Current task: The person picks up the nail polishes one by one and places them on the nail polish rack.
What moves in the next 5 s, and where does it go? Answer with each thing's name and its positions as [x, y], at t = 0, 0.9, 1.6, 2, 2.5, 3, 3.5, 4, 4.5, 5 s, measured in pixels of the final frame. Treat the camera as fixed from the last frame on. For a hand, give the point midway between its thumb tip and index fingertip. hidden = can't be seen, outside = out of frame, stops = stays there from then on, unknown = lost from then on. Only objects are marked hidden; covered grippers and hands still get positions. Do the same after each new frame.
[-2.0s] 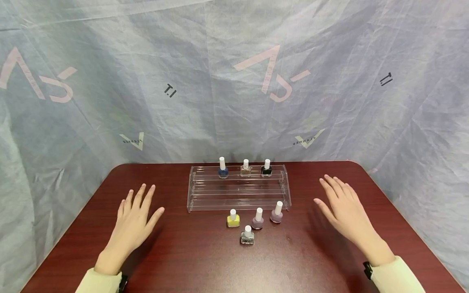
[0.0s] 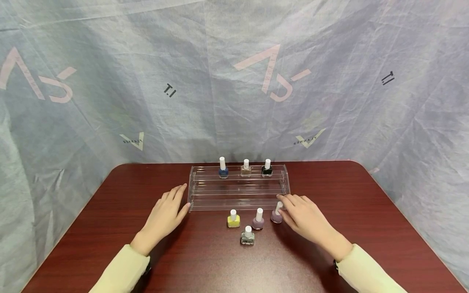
mauve nail polish bottle with white cap: [277, 215] [277, 215] [277, 215] [277, 215] [277, 215] [278, 214] [279, 210] [276, 205] [269, 198] [261, 193]
right hand: [279, 204] [277, 207] [277, 207] [278, 207] [281, 207] [283, 206] [283, 202] [282, 196] [275, 190] [267, 184]

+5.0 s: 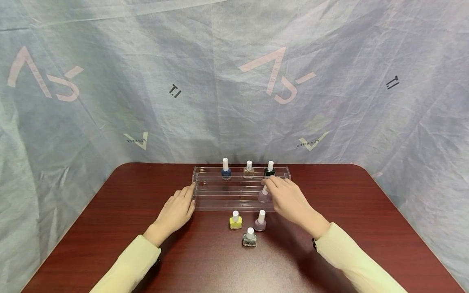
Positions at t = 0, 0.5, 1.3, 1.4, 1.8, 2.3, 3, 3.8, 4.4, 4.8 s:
mauve nail polish bottle with white cap: [264, 195] [255, 189] [244, 184] [244, 184] [240, 184] stops
right hand: [270, 186] [261, 181] [249, 175] [248, 175] [245, 177] [243, 179] [240, 178] [238, 177] stops

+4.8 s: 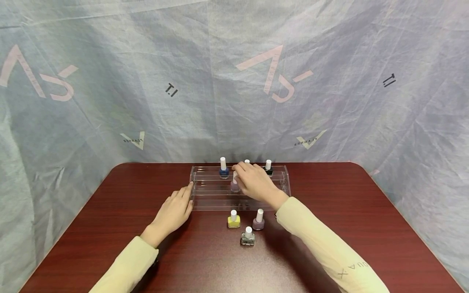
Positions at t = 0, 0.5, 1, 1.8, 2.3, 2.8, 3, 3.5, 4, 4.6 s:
right hand: [235, 173] [239, 173] [244, 178] [252, 191] [255, 200] [256, 209] [257, 211] [257, 215] stops

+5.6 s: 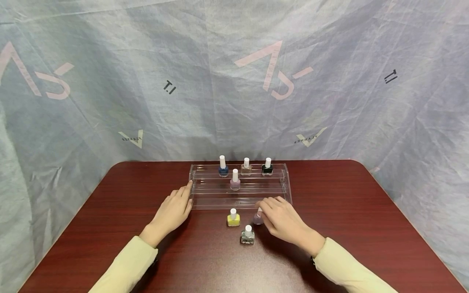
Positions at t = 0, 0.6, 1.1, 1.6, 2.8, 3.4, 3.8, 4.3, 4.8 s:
mauve nail polish bottle with white cap: [259, 216] [262, 206] [263, 194] [262, 183] [260, 180] stops
right hand: [258, 210] [262, 198] [263, 186] [263, 176] [260, 174] stops

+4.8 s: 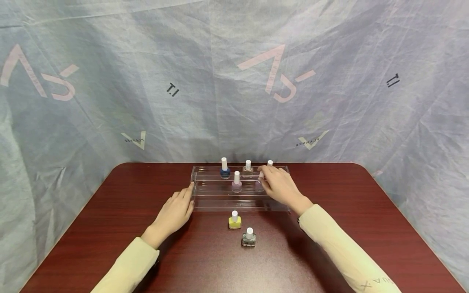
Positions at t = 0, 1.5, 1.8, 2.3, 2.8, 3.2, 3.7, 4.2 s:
right hand: [260, 174] [262, 179] [257, 186] [251, 196] [245, 206] [239, 209] [234, 213] [233, 214]

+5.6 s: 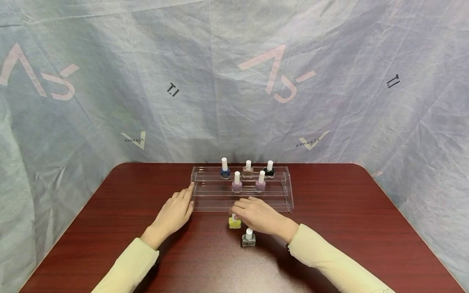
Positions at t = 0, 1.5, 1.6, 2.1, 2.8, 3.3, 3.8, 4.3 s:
yellow nail polish bottle with white cap: [234, 221] [234, 208] [234, 205] [236, 197] [237, 194] [236, 193] [236, 193] [234, 196]
right hand: [235, 216] [233, 200] [233, 198] [236, 191] [237, 187] [237, 187] [236, 187] [234, 190]

